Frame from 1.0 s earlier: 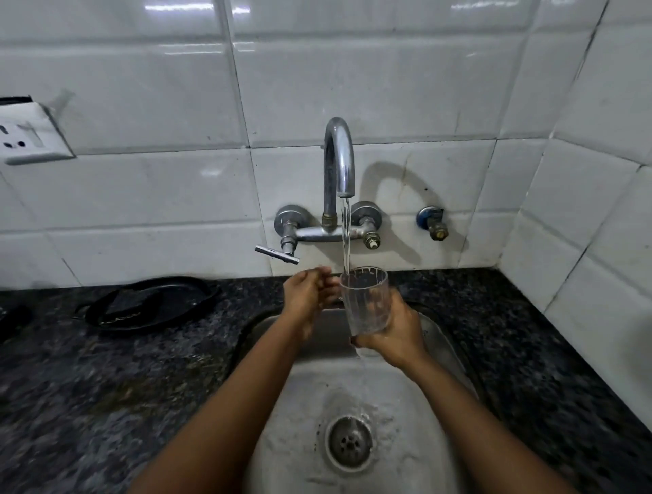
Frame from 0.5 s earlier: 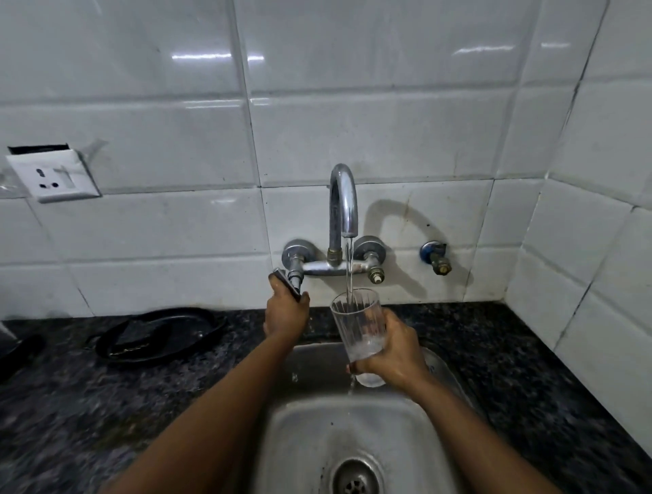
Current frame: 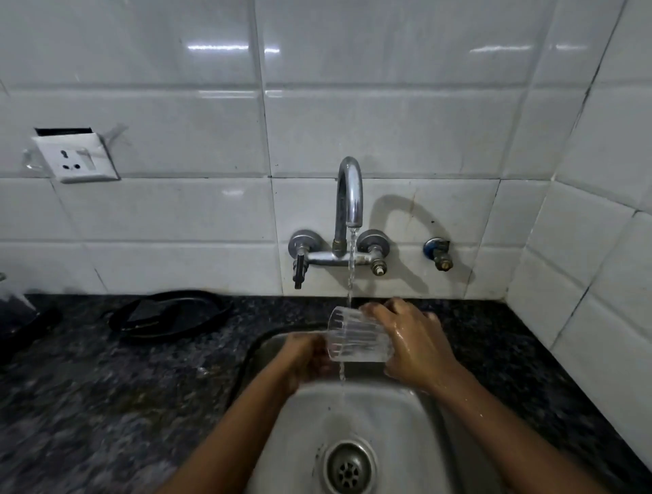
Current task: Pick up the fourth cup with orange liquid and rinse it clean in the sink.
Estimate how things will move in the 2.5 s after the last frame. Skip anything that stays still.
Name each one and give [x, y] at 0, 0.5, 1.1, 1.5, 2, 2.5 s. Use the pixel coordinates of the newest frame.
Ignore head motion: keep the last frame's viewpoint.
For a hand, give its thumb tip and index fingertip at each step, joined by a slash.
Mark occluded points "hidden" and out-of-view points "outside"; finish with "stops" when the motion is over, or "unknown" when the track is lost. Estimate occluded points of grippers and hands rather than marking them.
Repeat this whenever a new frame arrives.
clear ribbed drinking glass: [360, 335] [360, 384] [253, 358] outside outside outside
left hand: [322, 337]/[331, 341] [345, 386]/[365, 391] [227, 409]/[218, 429] outside outside outside
right hand: [373, 354]/[362, 300] [356, 402]/[339, 333] [245, 382]/[234, 325] outside outside outside

